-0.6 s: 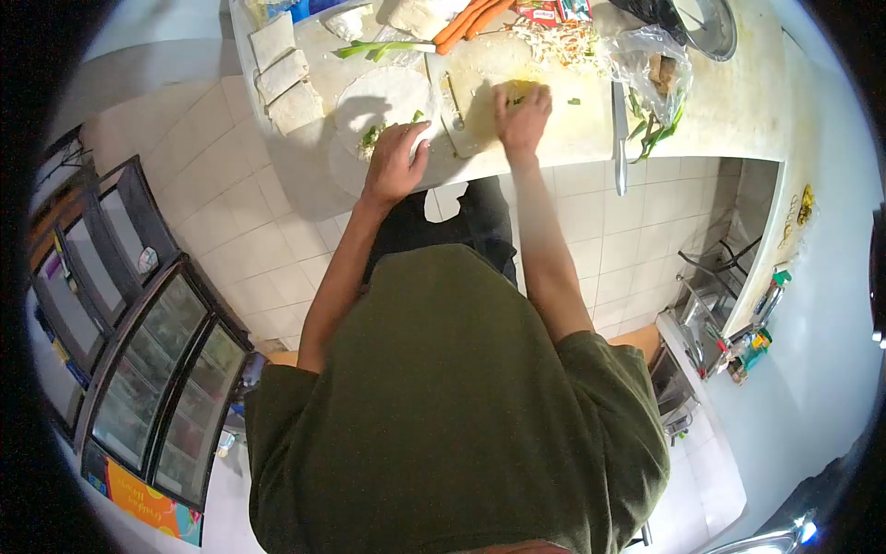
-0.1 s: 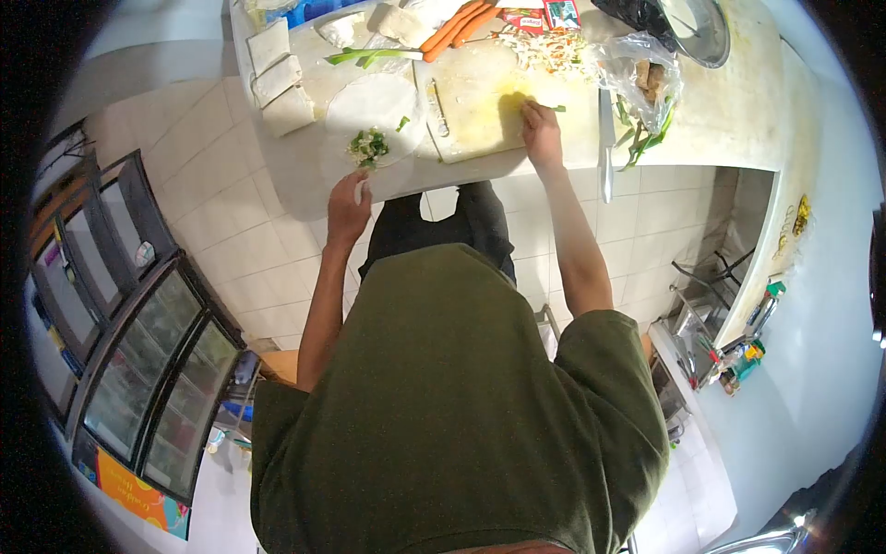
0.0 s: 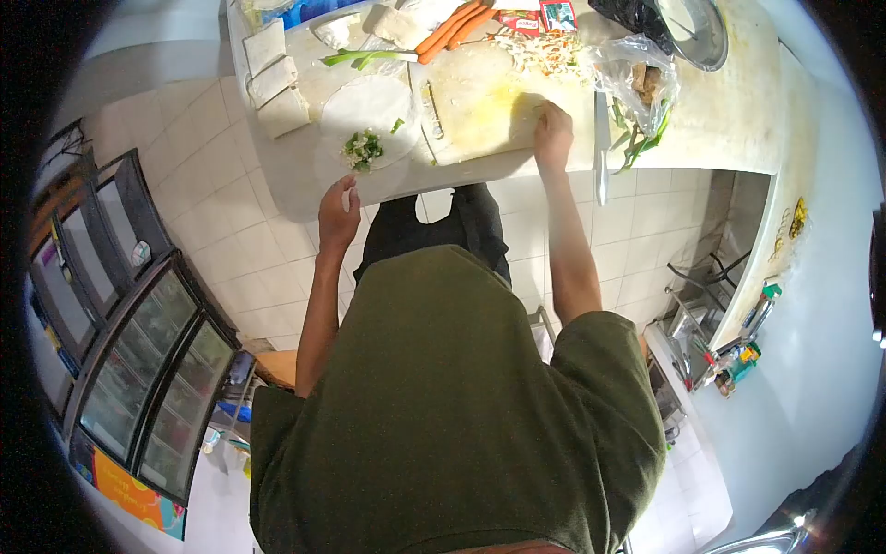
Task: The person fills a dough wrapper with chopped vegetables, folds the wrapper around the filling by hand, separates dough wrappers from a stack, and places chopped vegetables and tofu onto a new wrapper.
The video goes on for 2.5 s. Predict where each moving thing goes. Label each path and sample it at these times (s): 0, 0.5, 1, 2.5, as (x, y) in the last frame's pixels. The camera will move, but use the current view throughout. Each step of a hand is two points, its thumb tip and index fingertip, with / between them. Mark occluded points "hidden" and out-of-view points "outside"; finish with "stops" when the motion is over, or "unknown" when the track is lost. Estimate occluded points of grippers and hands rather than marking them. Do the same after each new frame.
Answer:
pinch of chopped green onion: (513, 106) (459, 114) (406, 126) (346, 150)
left hand: (354, 189)/(351, 177) (336, 195)/(331, 183) (311, 199)/(306, 189) (423, 40)/(385, 13)
right hand: (543, 119)/(543, 101) (555, 117)/(554, 107) (411, 128)/(411, 120) (358, 158)/(355, 149)

